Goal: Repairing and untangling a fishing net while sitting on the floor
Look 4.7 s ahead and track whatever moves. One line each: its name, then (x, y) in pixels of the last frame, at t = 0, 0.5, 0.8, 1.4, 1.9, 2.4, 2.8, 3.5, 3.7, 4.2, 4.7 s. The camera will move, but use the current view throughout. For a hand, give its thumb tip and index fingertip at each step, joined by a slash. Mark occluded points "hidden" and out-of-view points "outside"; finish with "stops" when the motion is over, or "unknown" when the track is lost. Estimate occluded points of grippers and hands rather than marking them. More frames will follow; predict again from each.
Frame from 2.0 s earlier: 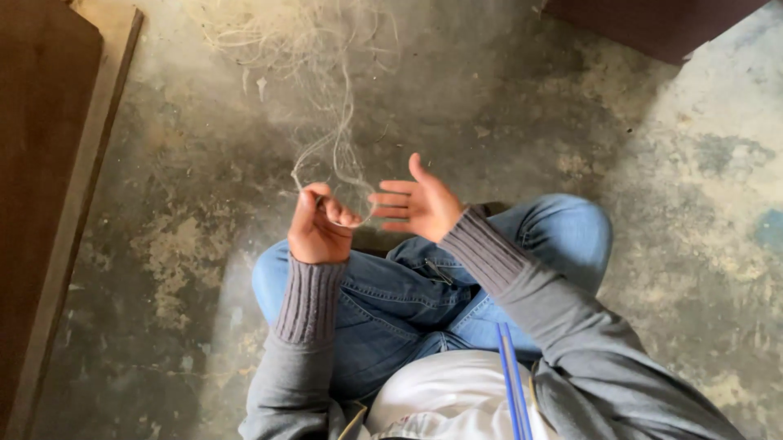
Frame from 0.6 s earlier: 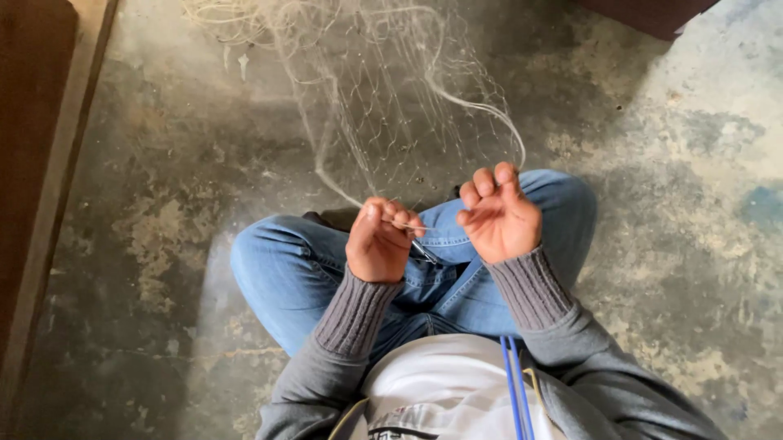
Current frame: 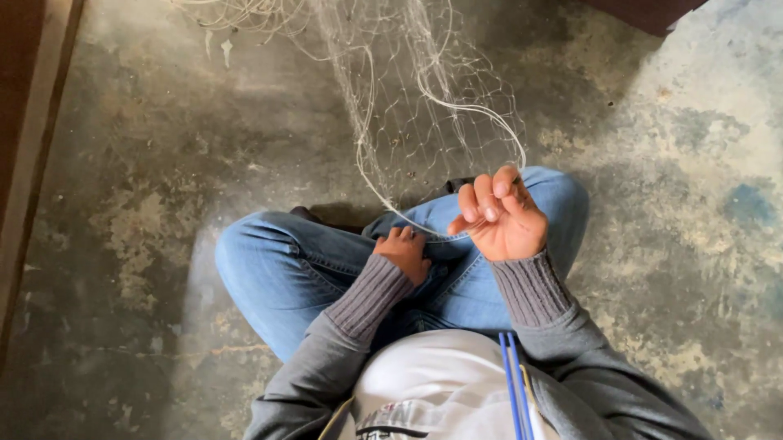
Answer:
white fishing net: (410, 92) (417, 92) (410, 95) (336, 121) (303, 150) (309, 144) (344, 142) (376, 143) (373, 144) (373, 137) (377, 133)
metal nail clipper: hidden hidden hidden (316, 289) (268, 307) (271, 299) (255, 273) (336, 264) (350, 265) (349, 257) (351, 257)
left hand: (429, 264)/(421, 245) (426, 262)/(426, 251) (417, 222)/(421, 222) (288, 271)/(315, 269) (251, 289)/(277, 290) (249, 281)/(275, 279) (231, 270)/(263, 251) (335, 274)/(363, 267) (340, 253)/(377, 256) (333, 235)/(379, 247) (337, 238)/(381, 245)
right hand: (512, 192)/(503, 193) (528, 184)/(512, 196) (525, 194)/(510, 203) (439, 195)/(442, 195) (470, 223)/(317, 201) (467, 229)/(309, 219) (482, 220)/(334, 205) (511, 226)/(367, 197) (510, 229)/(365, 196) (496, 234)/(368, 197) (494, 238)/(370, 198)

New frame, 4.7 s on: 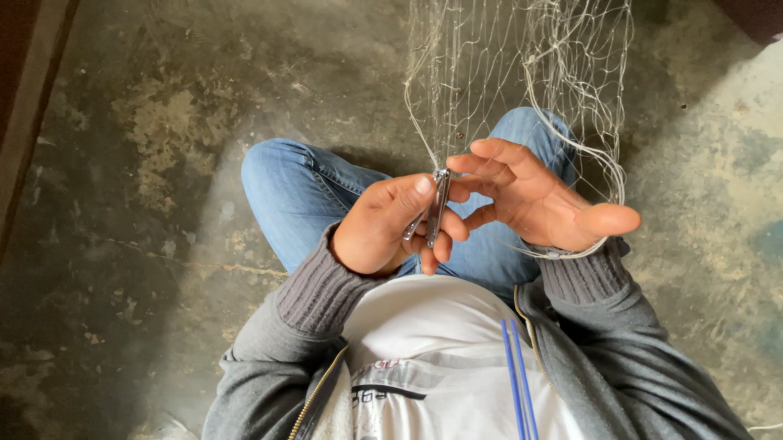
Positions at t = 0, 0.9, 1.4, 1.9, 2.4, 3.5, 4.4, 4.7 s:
white fishing net: (520, 73) (520, 74) (554, 81) (548, 100) (538, 107) (527, 103) (530, 109) (527, 111)
metal nail clipper: (434, 205) (427, 217) (449, 212) (481, 210) (496, 203) stops
left hand: (428, 181)/(465, 200) (427, 204)/(450, 213) (463, 232)/(470, 207) (486, 216)/(473, 182) (490, 207)/(472, 180) (483, 200)/(473, 181) stops
right hand: (629, 220)/(475, 147) (627, 220)/(480, 150) (655, 216)/(544, 168) (651, 205)/(538, 205) (639, 202)/(528, 212) (622, 195)/(511, 215) (617, 192)/(525, 223) (615, 189)/(529, 221)

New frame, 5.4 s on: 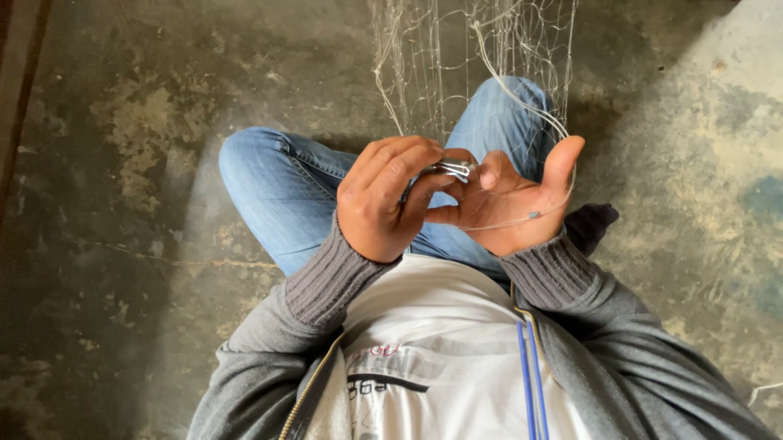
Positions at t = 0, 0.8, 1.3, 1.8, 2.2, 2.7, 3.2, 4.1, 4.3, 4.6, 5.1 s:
white fishing net: (475, 61) (469, 71) (519, 60) (497, 45) (374, 53) (411, 47) (406, 55) (437, 66) (437, 65) (465, 64) (446, 54)
metal nail clipper: (450, 170) (434, 172) (504, 281) hidden hidden hidden hidden hidden hidden hidden hidden
blue netting needle: (532, 384) (532, 384) (532, 384) (532, 384) (532, 384) (532, 384) (532, 384) (532, 384) (532, 384) (532, 384) (508, 327)
left hand: (438, 167)/(438, 156) (418, 173)/(421, 156) (494, 276)/(498, 261) (421, 131)/(477, 122) (365, 138)/(389, 162) (335, 140)/(353, 158) (351, 139)/(370, 152) (389, 155)/(404, 162) (379, 157)/(395, 159) (373, 149)/(376, 128) (512, 359)/(548, 352)
right hand: (575, 140)/(493, 186) (569, 137)/(494, 178) (638, 103)/(542, 123) (580, 102)/(522, 97) (481, 92)/(417, 89) (502, 98)/(492, 112) (463, 128)/(452, 137) (518, 119)/(507, 121) (516, 120)/(506, 122) (519, 128)/(507, 130) (499, 136)/(485, 141)

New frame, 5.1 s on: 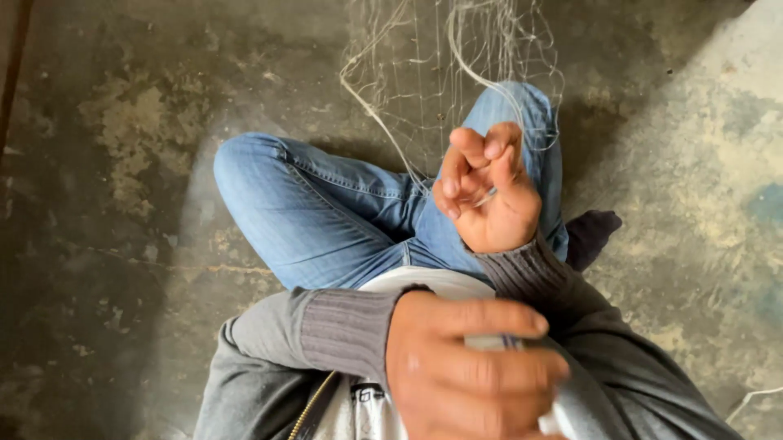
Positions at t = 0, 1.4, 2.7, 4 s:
blue netting needle: (510, 342) (416, 175) (272, 153) (499, 264)
left hand: (525, 409)/(561, 396) (388, 175)/(404, 160) (278, 155)/(286, 144) (501, 259)/(507, 266)
right hand: (506, 153)/(492, 158) (472, 163)/(497, 150) (470, 147)/(502, 132) (469, 165)/(493, 154)

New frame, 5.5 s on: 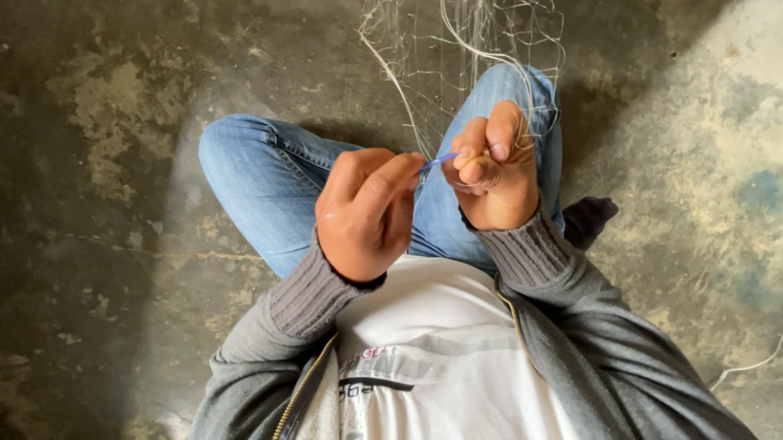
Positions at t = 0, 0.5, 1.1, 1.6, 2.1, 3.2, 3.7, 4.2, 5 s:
white fishing net: (465, 61) (451, 61) (449, 62) (457, 60) (450, 60) (459, 58) (475, 56) (484, 55) (466, 59)
blue netting needle: (434, 164) (436, 219) (419, 369) (412, 376) (504, 331) (463, 172) (462, 281) (410, 385) (442, 140)
left hand: (408, 170)/(421, 156) (435, 234)/(454, 189) (421, 353)/(430, 344) (421, 350)/(429, 344) (503, 305)/(509, 305) (447, 167)/(449, 153) (474, 280)/(473, 295) (416, 357)/(416, 354) (428, 140)/(438, 120)
right hand: (466, 171)/(500, 154) (456, 183)/(492, 162) (461, 182)/(491, 163) (460, 173)/(486, 143) (490, 165)/(477, 124) (549, 173)/(479, 130) (486, 166)/(484, 144) (469, 151)/(478, 146) (498, 141)/(475, 164)

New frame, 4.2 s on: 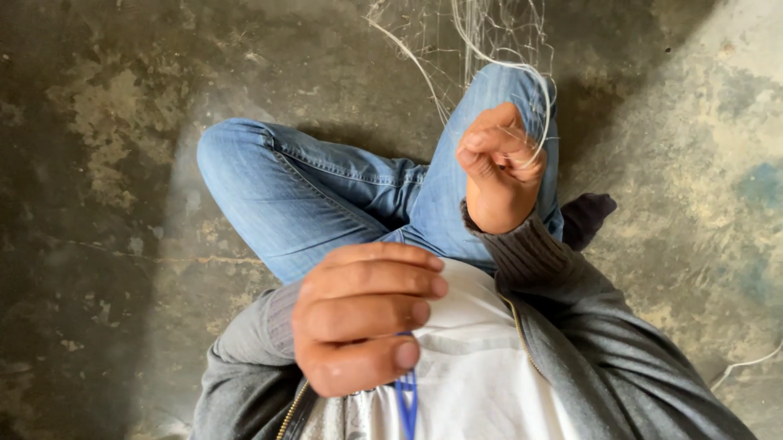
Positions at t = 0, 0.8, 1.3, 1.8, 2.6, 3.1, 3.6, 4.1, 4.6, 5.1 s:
white fishing net: (475, 55) (458, 59) (449, 60) (473, 60) (487, 66) (472, 56) (447, 64) (475, 59) (469, 61) (533, 115)
blue netting needle: (406, 379) (435, 139) (451, 154) (419, 315) (463, 147) (472, 235) (579, 208) (456, 123) (506, 175) (542, 71)
left hand: (412, 351)/(411, 348) (422, 140)/(431, 120) (442, 164)/(449, 137) (410, 301)/(427, 297) (444, 154)/(447, 146) (473, 214)/(491, 199) (537, 189)/(571, 178) (435, 122)/(441, 123) (484, 183)/(503, 148) (521, 99)/(529, 83)
right hand: (463, 150)/(471, 145) (491, 139)/(469, 163) (487, 143)/(471, 169) (491, 141)/(466, 136) (555, 164)/(537, 163) (540, 167)/(516, 155) (508, 158)/(499, 142) (519, 139)/(507, 139) (509, 143)/(497, 148) (479, 171)/(478, 133)

